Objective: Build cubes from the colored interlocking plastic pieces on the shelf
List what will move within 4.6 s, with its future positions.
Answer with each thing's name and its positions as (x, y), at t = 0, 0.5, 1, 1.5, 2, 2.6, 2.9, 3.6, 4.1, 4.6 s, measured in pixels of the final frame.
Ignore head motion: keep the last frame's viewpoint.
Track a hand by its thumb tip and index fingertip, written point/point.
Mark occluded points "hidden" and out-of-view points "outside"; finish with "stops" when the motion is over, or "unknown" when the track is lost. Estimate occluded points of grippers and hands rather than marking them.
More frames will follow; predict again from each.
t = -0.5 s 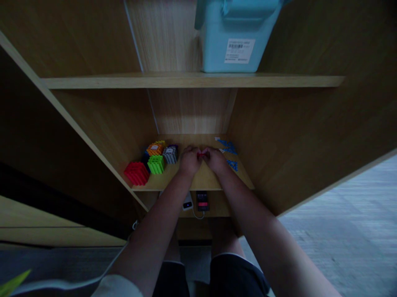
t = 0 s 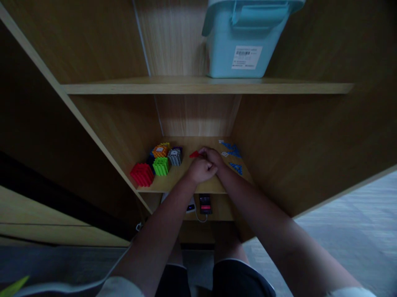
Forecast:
white plastic piece: (225, 154) (225, 154) (214, 150) (205, 146) (203, 146) (203, 146) (204, 149) (207, 156) stops
white plastic piece: (221, 142) (221, 142) (221, 142) (221, 142) (220, 142) hidden hidden (209, 154) stops
left hand: (214, 167)/(208, 176) (211, 161)/(206, 171) (208, 156)/(207, 164) (208, 157)/(206, 162) (208, 158)/(206, 163) (207, 157)/(206, 162) (205, 156)/(205, 160) (205, 163)/(207, 158) (200, 162)/(203, 160) (200, 162)/(203, 160)
right hand: (203, 156)/(199, 155) (203, 149)/(203, 146) (212, 151)/(211, 148) (208, 150)/(207, 147) (202, 147)/(209, 143) (203, 148)/(207, 143) (206, 157)/(206, 153) (212, 156)/(211, 156) (210, 156)/(213, 157) (214, 155)/(212, 154)

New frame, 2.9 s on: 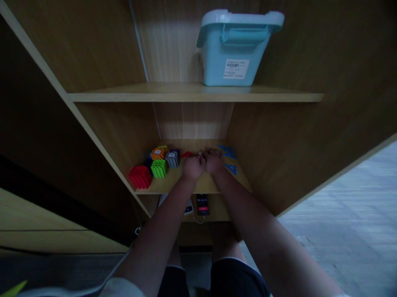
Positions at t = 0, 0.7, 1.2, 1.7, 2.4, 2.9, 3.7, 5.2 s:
white plastic piece: (201, 151) (204, 158) (202, 160) (201, 159) (200, 160) (201, 160) hidden (193, 160)
white plastic piece: hidden (206, 156) (205, 158) (204, 157) (201, 160) (202, 159) hidden (193, 160)
left hand: (202, 158)/(202, 162) (202, 165)/(204, 160) (197, 164)/(200, 162) (197, 164)/(200, 162) (196, 163)/(200, 159) (196, 163)/(200, 161) (212, 173)/(212, 175) (216, 180)/(213, 180)
right hand: (202, 159)/(203, 155) (209, 158)/(207, 158) (207, 158)/(209, 159) (211, 157)/(208, 156) (204, 161)/(200, 160) (202, 164)/(201, 160) (202, 165)/(198, 165) (198, 163)/(196, 162)

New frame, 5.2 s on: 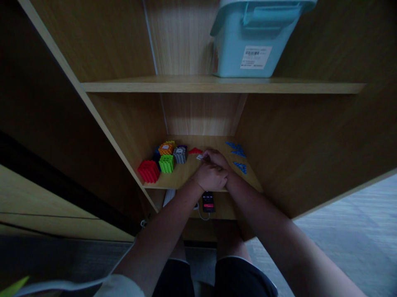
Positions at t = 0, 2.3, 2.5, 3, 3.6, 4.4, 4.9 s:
white plastic piece: (200, 156) hidden (207, 152) hidden hidden hidden hidden
white plastic piece: (201, 156) hidden (208, 152) hidden hidden hidden hidden
left hand: (225, 178)/(221, 178) (210, 160)/(211, 159) (199, 158)/(203, 155) (198, 161)/(201, 156) (199, 161)/(202, 157) (199, 160)/(203, 156) (205, 161)/(208, 159)

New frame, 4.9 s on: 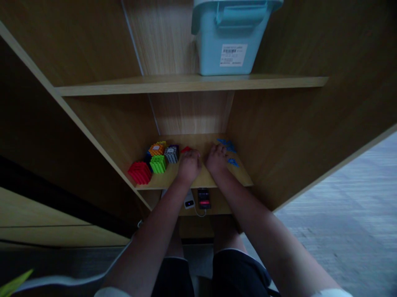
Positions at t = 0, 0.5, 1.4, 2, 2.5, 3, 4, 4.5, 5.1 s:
blue triangular plastic piece: (233, 162) (223, 158) (206, 151) stops
blue triangular plastic piece: (231, 148) (231, 148) (231, 148) (222, 149) (217, 149) (214, 148) (204, 146) (215, 144) (215, 149)
right hand: (211, 154)/(213, 147) (208, 153)/(209, 146) (213, 153)/(215, 151) (221, 153)/(223, 149) (219, 152)/(224, 148) (219, 151)/(221, 148) (208, 147)/(211, 144) (218, 148)/(218, 146) (216, 152)/(216, 151)

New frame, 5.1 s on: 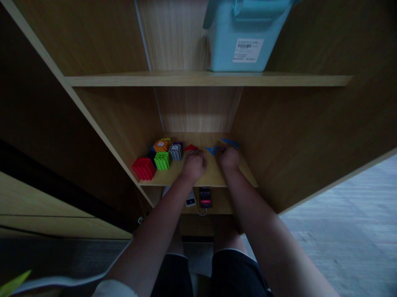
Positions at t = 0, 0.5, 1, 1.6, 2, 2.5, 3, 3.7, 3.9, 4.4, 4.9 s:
blue triangular plastic piece: (220, 148) (215, 149) (211, 149) (209, 151) stops
blue triangular plastic piece: (234, 144) (234, 144) (234, 144) (234, 144) (234, 144) (234, 144) (234, 144) (235, 145) (230, 146) (218, 150) (215, 149)
right hand: (220, 151)/(221, 151) (213, 150)/(214, 151) (212, 153)/(213, 152) (213, 153)/(214, 151) (213, 154)/(214, 151) (214, 156)/(214, 150) (216, 156)/(215, 150) (221, 151)/(229, 144) (222, 151)/(230, 144) (219, 151)/(218, 148) (221, 150)/(220, 150)

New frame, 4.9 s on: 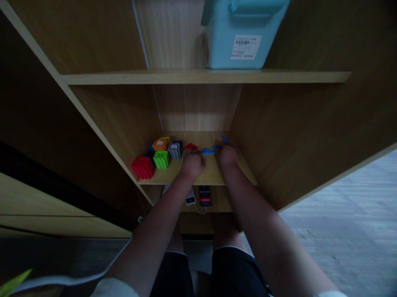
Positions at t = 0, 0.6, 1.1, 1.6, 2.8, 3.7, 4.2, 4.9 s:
blue triangular plastic piece: (215, 148) (219, 144) (224, 140) (211, 146) (205, 148) (208, 150) stops
left hand: (202, 159)/(202, 158) (196, 152)/(198, 153) (199, 153)/(201, 155) (204, 153)/(202, 150) (201, 153)/(200, 153) (200, 156)/(202, 156) stops
right hand: (220, 149)/(220, 149) (219, 149)/(225, 146) (222, 142)/(221, 143) (211, 143)/(215, 143) (205, 151)/(207, 147) (209, 153)/(212, 149) stops

